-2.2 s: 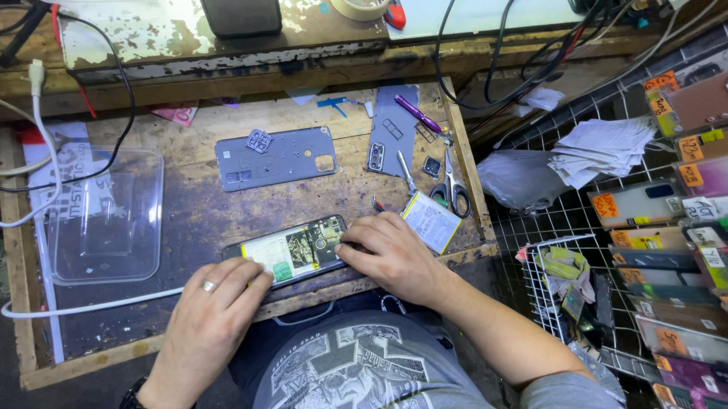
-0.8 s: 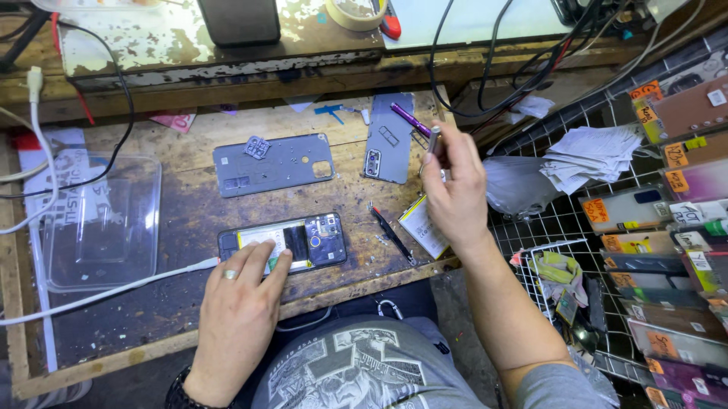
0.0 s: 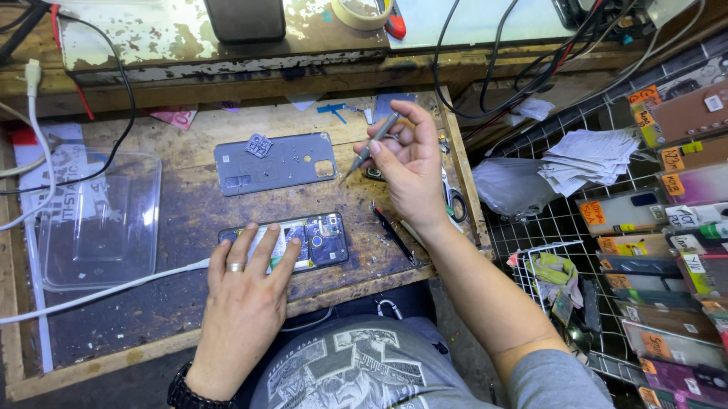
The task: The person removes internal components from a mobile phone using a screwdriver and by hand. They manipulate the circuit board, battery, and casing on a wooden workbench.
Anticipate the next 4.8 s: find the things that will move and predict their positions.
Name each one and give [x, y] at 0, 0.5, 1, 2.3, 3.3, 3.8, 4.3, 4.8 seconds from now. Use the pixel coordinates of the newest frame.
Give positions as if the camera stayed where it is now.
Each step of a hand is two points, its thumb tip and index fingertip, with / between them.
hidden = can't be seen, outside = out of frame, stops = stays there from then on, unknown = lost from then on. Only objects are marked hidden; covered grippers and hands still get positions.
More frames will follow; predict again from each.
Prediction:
gray metal screwdriver: [371, 147] [324, 167] hidden [343, 165] [344, 158] [295, 161] [340, 143] [346, 147]
gray-blue phone back cover: [275, 164] [275, 164] [274, 161] [272, 156] [261, 167] [264, 173] [287, 172] [289, 174]
small square camera lens cover: [258, 145] [258, 145] [258, 145] [258, 145] [258, 145] [258, 145] [269, 156] [265, 172]
left hand: [283, 278]/[293, 241] [286, 277]/[291, 239] [260, 249]/[252, 217] [231, 190]/[214, 151] [221, 203]/[207, 161] [239, 203]/[225, 163] [266, 166]/[263, 146] [252, 176]/[245, 163]
right hand: [374, 144]/[393, 102] [337, 173]/[319, 160] [338, 175]/[326, 138] [334, 177]/[334, 124] [330, 166]/[330, 131] [283, 166]/[278, 132] [320, 152]/[318, 121] [337, 165]/[335, 154]

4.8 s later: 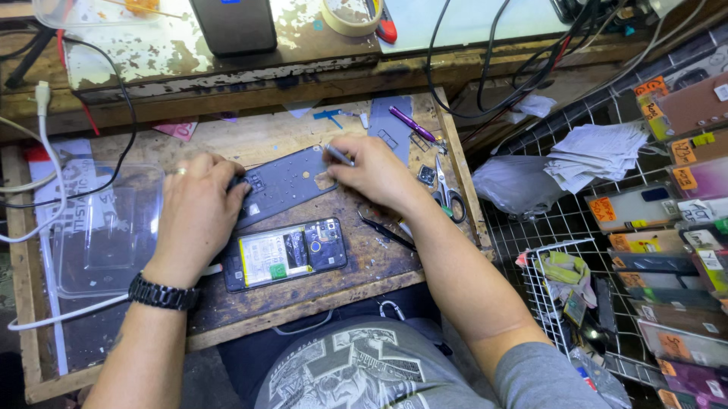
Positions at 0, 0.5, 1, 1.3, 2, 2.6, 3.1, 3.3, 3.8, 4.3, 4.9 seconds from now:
gray metal screwdriver: [339, 156] [329, 160] [303, 153] [303, 145] [345, 144] [312, 188] [338, 177] [355, 189] [353, 200] [334, 200] [324, 205]
gray-blue phone back cover: [282, 184] [282, 184] [274, 176] [271, 171] [269, 177] stops
small square camera lens cover: [251, 184] [246, 170] stops
left hand: [247, 188]/[240, 175] [258, 219]/[238, 173] [248, 206]/[235, 161] [278, 209]/[273, 196] [281, 282]/[267, 282] [290, 222]/[288, 209] [274, 225]/[281, 221] [289, 236]/[300, 237] [294, 238]/[307, 242] [301, 237]/[304, 232] [299, 236]/[302, 227]
right hand: [331, 173]/[329, 162] [322, 171]/[322, 161] [302, 163]/[306, 151] [303, 153]/[310, 145] [320, 155]/[324, 158] [294, 212]/[294, 214] [318, 184]/[289, 179] [330, 193]/[317, 149] [331, 213]/[341, 165] [321, 219]/[329, 173] [312, 220]/[316, 186]

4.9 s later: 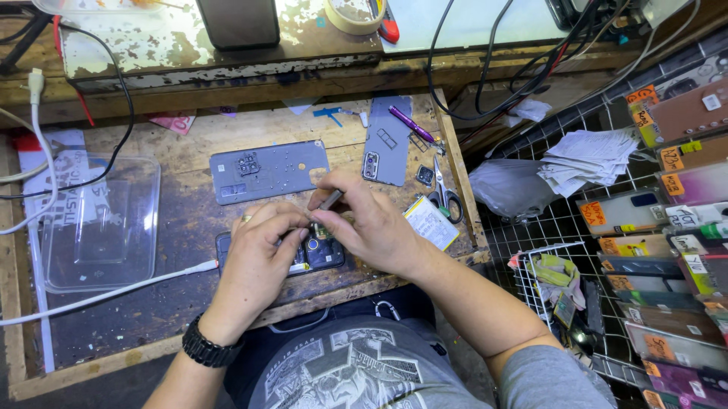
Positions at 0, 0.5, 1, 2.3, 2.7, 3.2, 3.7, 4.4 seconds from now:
opened phone with exposed battery: [303, 252] [295, 251] [294, 251] [284, 250] stops
gray metal screwdriver: [329, 202] [320, 206] [320, 209] [319, 210] [318, 209] [317, 211] [317, 211] [306, 217]
left hand: [302, 233]/[305, 223] [289, 236]/[310, 221] [286, 244]/[309, 223] [288, 254]/[285, 231] [295, 272]/[287, 231] stops
right hand: [316, 217]/[321, 182] [312, 218]/[314, 188] [311, 222]/[314, 191] [310, 222]/[312, 193] [310, 220]/[312, 191] [307, 223]/[311, 194] [307, 222]/[312, 195] [304, 225]/[305, 206]

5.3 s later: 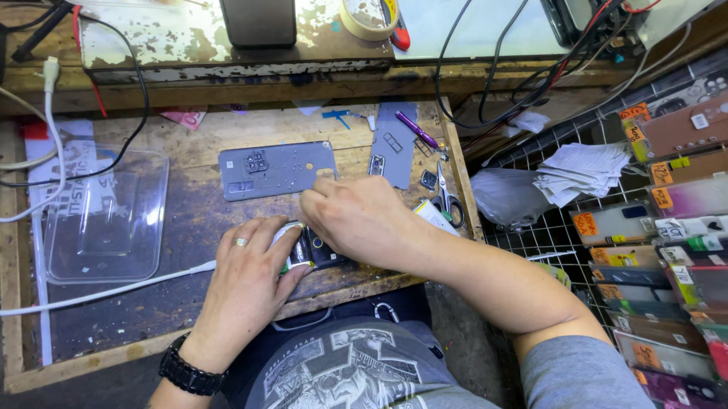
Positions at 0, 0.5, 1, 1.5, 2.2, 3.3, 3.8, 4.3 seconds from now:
opened phone with exposed battery: [297, 250] [296, 251] [298, 252] [298, 251] [296, 247] [280, 243] [277, 246] [290, 242]
gray metal screwdriver: hidden hidden hidden hidden hidden [325, 166] [335, 167] [361, 196]
left hand: [305, 269]/[295, 228] [304, 272]/[297, 229] [306, 272]/[298, 230] [305, 269]/[295, 230] [305, 269]/[296, 224] [286, 267]/[270, 226] [274, 267]/[256, 237] [261, 178]/[258, 154]
right hand: [308, 217]/[325, 213] [318, 222]/[329, 215] [318, 225]/[315, 214] [312, 227]/[313, 214] [312, 219]/[320, 210] [322, 170]/[330, 145] [333, 173]/[345, 145] [356, 202]/[370, 175]

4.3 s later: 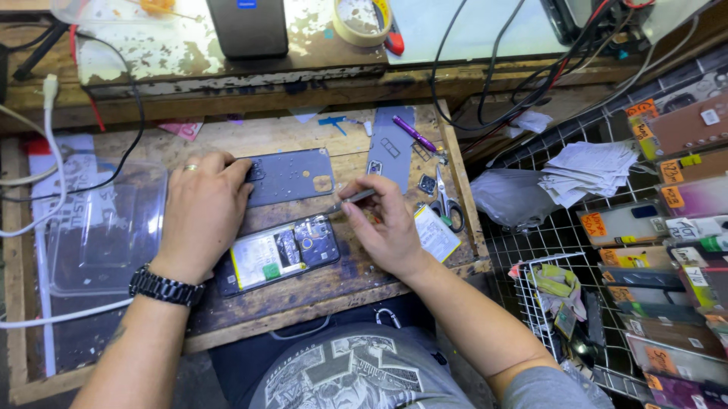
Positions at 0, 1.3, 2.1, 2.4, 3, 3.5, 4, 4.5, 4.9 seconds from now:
gray metal screwdriver: [350, 201] [361, 182] [364, 180] [365, 180] [366, 178] [367, 178] [370, 176] stops
small square camera lens cover: [256, 170] [305, 227] [307, 227] [309, 229] [306, 220] [309, 222] [331, 223] [333, 224] [327, 215]
left hand: [252, 187]/[248, 164] [287, 224]/[292, 214] [292, 235]/[289, 226] [297, 235]/[291, 216] [289, 225]/[291, 204] [292, 230]/[301, 208] [311, 227]/[315, 216] [328, 238]/[323, 217] [326, 231]/[316, 215]
right hand: [346, 207]/[358, 180] [361, 189]/[378, 158] [364, 187]/[380, 155] [364, 186]/[379, 155] [365, 185]/[383, 154] [366, 185]/[382, 154] [369, 183]/[386, 152] stops

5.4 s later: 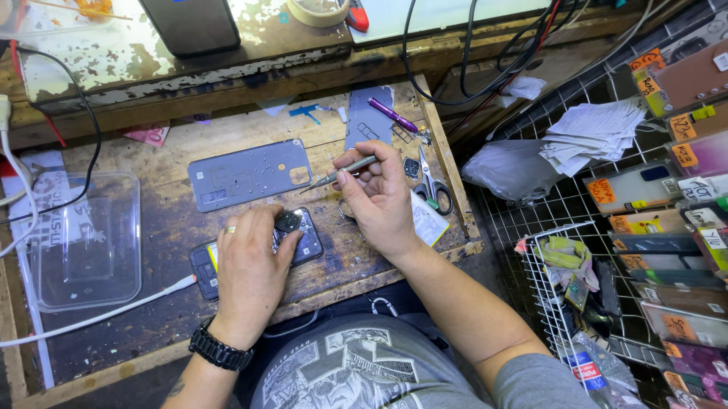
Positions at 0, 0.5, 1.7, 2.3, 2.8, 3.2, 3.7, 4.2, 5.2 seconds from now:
opened phone with exposed battery: [214, 262] [214, 262] [214, 262] [214, 262] [237, 254] [235, 255] [249, 253] [249, 255] [275, 259]
gray metal screwdriver: [342, 173] [341, 172] [340, 174] [341, 172] [342, 173] [339, 174] [321, 191] [310, 199] [316, 193]
left hand: [298, 235]/[280, 210] [283, 233]/[269, 205] [299, 239]/[293, 215] [301, 231]/[296, 212] [329, 261]/[303, 217] [328, 260]/[303, 216] [306, 280]/[280, 246] [288, 276]/[264, 244] [274, 238]/[268, 215]
right hand: [342, 179]/[356, 146] [341, 179]/[357, 145] [341, 179]/[357, 145] [341, 179]/[355, 146] [342, 180]/[358, 148] [340, 181]/[354, 148] [324, 197]/[333, 166] [307, 208]/[313, 178] [317, 198]/[325, 168]

